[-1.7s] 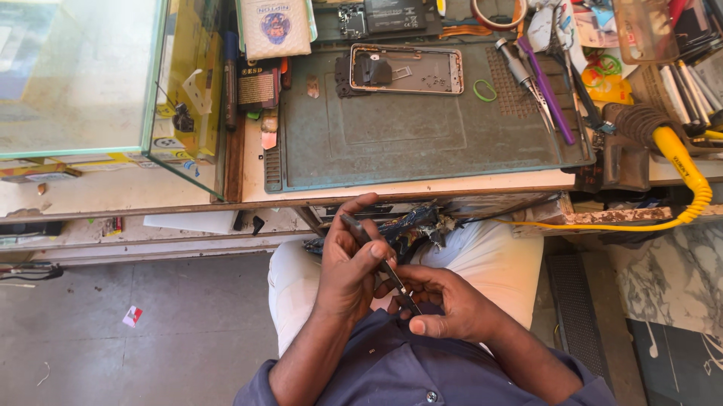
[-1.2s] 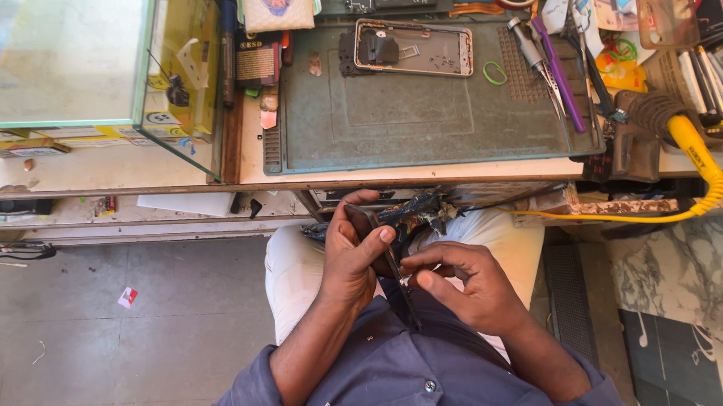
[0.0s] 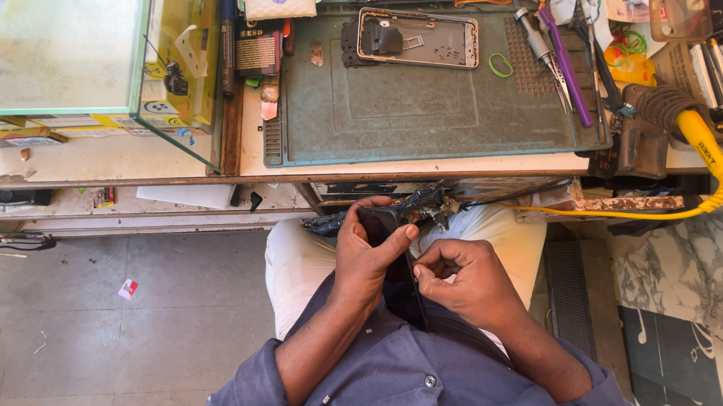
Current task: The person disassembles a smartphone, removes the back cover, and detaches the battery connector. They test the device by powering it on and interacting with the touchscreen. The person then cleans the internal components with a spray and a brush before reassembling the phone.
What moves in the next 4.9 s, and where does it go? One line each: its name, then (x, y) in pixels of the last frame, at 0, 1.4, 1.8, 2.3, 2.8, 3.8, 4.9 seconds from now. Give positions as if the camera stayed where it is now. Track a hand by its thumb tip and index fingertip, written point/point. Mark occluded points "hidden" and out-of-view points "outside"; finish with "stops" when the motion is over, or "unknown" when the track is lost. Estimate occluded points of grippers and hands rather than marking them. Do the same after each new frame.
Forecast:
black smartphone without back cover: (399, 268) (398, 268) (398, 268) (399, 270) (399, 270) (379, 213) (418, 100)
left hand: (412, 230)/(388, 201) (410, 230)/(387, 202) (409, 232)/(387, 203) (410, 233)/(387, 204) (410, 233)/(387, 204) (390, 174)/(361, 142) (377, 72)/(379, 59)
right hand: (417, 274)/(419, 275) (412, 275)/(421, 275) (411, 276)/(421, 276) (412, 277)/(422, 278) (412, 278)/(420, 279) (411, 263)/(414, 229) (452, 102)/(450, 76)

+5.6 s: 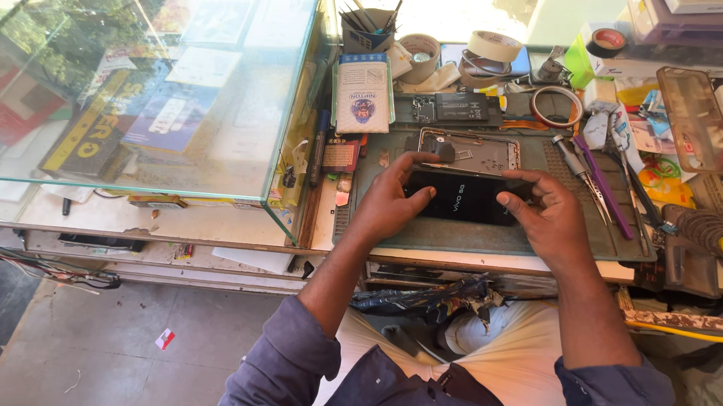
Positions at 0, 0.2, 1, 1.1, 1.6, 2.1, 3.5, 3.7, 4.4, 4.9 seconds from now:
left hand: (433, 192)/(435, 159) (435, 193)/(434, 155) (433, 202)/(442, 175) (431, 203)/(442, 176) (432, 198)/(433, 172) (433, 197)/(431, 173) (458, 240)/(444, 175) (458, 237)/(445, 174) (458, 236)/(441, 166) (458, 225)/(436, 163)
right hand: (500, 199)/(506, 175) (503, 198)/(510, 172) (507, 207)/(520, 196) (508, 208)/(520, 196) (505, 204)/(518, 189) (514, 201)/(516, 180) (487, 229)/(490, 195) (480, 232)/(489, 195) stops

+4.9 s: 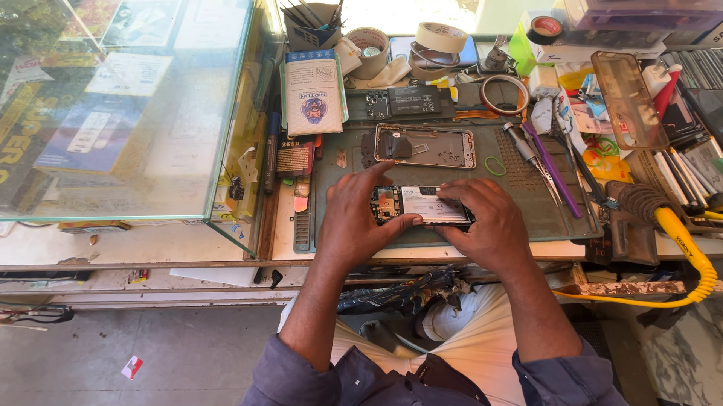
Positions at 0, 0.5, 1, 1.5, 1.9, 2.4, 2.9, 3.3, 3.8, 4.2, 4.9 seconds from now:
black smartphone without back cover: (421, 204) (422, 205) (422, 205) (422, 204) (421, 204) (423, 206) (424, 206) (423, 206) (432, 199) (435, 197) (431, 181)
left hand: (417, 221)/(390, 162) (372, 194)/(384, 182) (383, 197)/(388, 190) (386, 198)/(388, 189) (389, 199)/(387, 192) (403, 194)/(390, 191) (400, 193)/(391, 195) (399, 192)/(389, 187) (407, 202)/(389, 183) (405, 199)/(389, 187) (380, 187)/(376, 162)
right hand: (435, 227)/(442, 192) (435, 227)/(443, 194) (436, 227)/(442, 195) (438, 229)/(442, 194) (438, 229)/(442, 196) (437, 228)/(443, 196) (438, 229)/(443, 197) (438, 229)/(445, 198) (445, 214)/(462, 188) (446, 208)/(466, 186) (473, 184)/(482, 157)

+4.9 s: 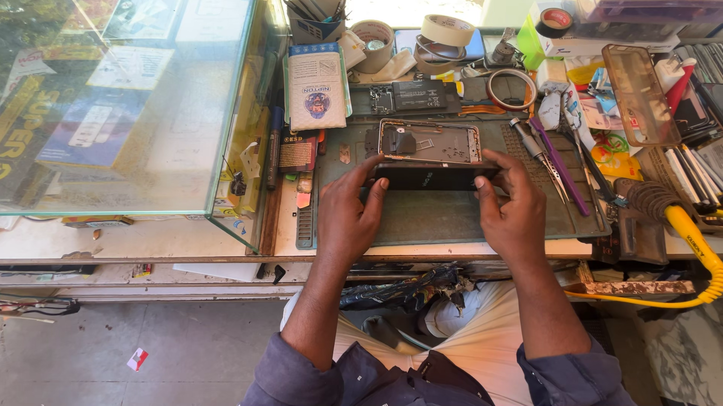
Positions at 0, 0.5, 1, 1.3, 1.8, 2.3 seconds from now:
right hand: (478, 180)/(487, 152) (477, 181)/(488, 150) (493, 183)/(489, 148) (493, 180)/(488, 153) (481, 180)/(488, 156) (468, 182)/(479, 167)

